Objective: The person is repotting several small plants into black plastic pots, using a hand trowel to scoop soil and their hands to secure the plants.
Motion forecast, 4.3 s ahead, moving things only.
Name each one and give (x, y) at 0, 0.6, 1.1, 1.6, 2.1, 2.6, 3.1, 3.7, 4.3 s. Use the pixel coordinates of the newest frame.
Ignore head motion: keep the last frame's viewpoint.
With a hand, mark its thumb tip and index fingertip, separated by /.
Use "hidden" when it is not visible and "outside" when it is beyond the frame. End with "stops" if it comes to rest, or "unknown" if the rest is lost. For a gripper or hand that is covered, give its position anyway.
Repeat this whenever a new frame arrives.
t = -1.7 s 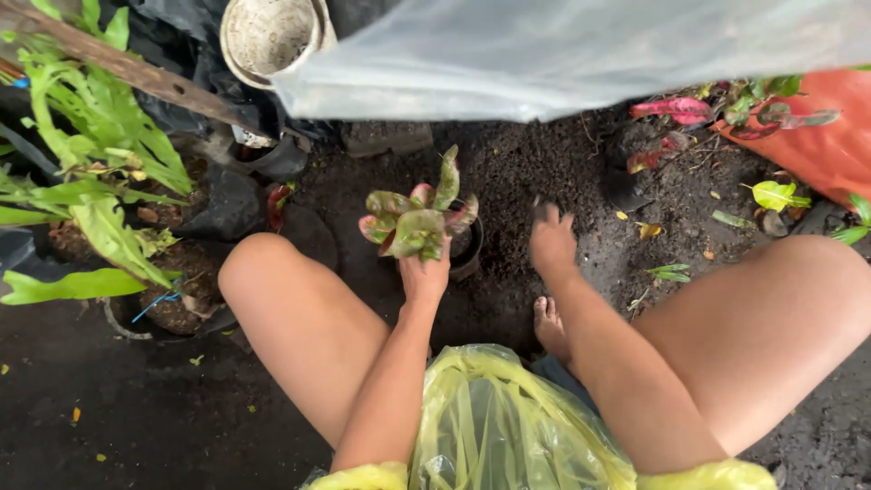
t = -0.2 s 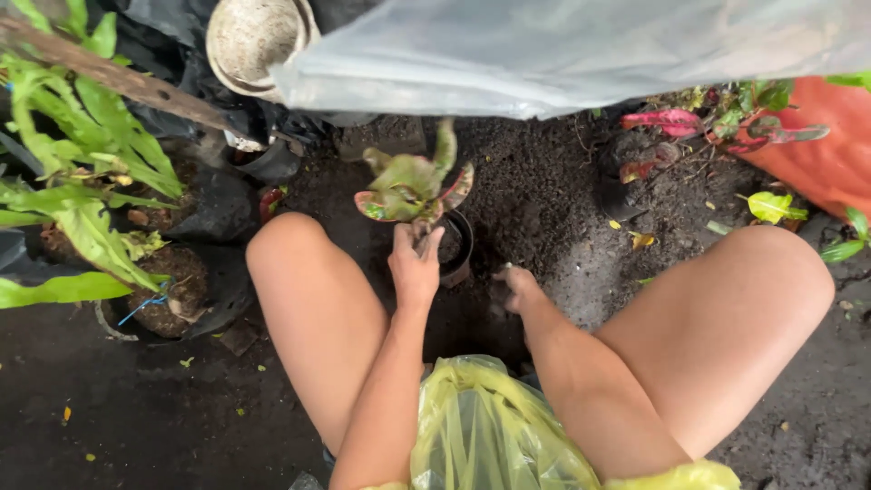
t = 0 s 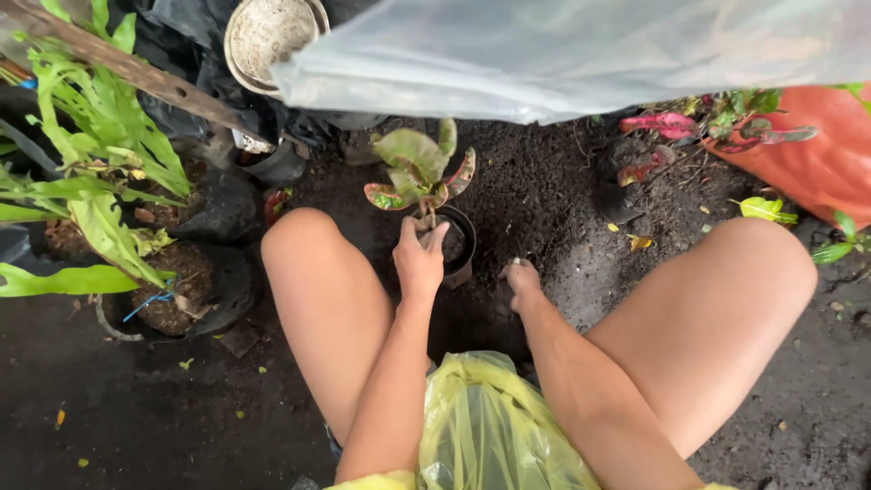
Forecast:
metal hand trowel: (517, 259) (529, 241) (510, 269) (506, 235) (509, 238) (476, 223) (561, 227) (499, 267) (505, 233)
small croton plant with green and red leaves: (419, 171) (443, 165) (443, 171) (431, 173) (438, 176) (441, 170) (419, 216) (432, 244) (395, 206)
left hand: (445, 222)/(429, 230) (460, 222)/(440, 230) (458, 227)/(439, 233) (451, 226)/(435, 231) (454, 228)/(440, 230) (456, 228)/(441, 232) (416, 202)/(428, 195) (429, 250)/(420, 251) (453, 236)/(452, 232)
right hand: (498, 268)/(515, 259) (522, 286)/(535, 271) (488, 307)/(500, 286) (503, 280)/(508, 257) (515, 281)/(525, 263) (497, 252)/(501, 234) (541, 259)/(558, 252) (479, 285)/(489, 275) (491, 272)/(501, 256)

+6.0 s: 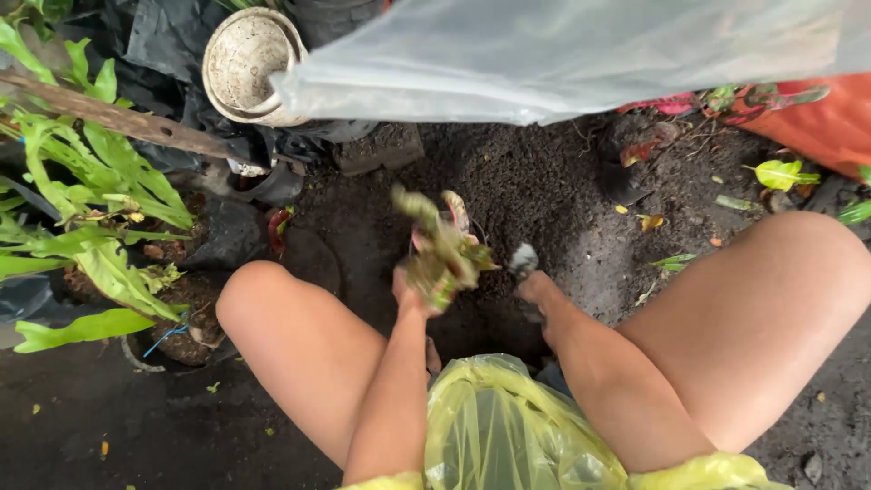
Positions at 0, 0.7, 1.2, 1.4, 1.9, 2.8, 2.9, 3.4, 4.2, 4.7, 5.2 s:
metal hand trowel: (523, 261) (512, 233) (519, 240) (565, 224) (513, 262) (463, 245) (495, 225) (538, 221) (507, 256) (507, 260) (506, 211)
small croton plant with green and red leaves: (441, 248) (486, 194) (452, 259) (465, 239) (369, 229) (376, 221) (375, 222) (412, 248) (459, 243) (433, 232) (375, 203)
small black plastic pot: (444, 261) (440, 245) (435, 264) (431, 248) (438, 266) (438, 266) (438, 266) (438, 266) (431, 261) (443, 254) (447, 254)
left hand: (444, 266)/(427, 258) (451, 248)/(416, 212) (419, 274)/(402, 275) (430, 270)/(394, 244) (429, 246)/(396, 225) (436, 246)/(401, 227) (433, 248)/(401, 229) (432, 262)/(428, 242) (405, 279)/(408, 287) (437, 253)/(428, 253) (433, 232)/(424, 237)
right hand: (516, 287)/(521, 279) (498, 269)/(508, 250) (519, 286)/(533, 270) (545, 266)/(564, 257) (504, 296)/(508, 281) (493, 269)/(499, 260) (508, 261)/(520, 257) (542, 247)/(554, 242) (490, 271)/(501, 262) (497, 274)/(498, 268) (501, 264)/(511, 246)

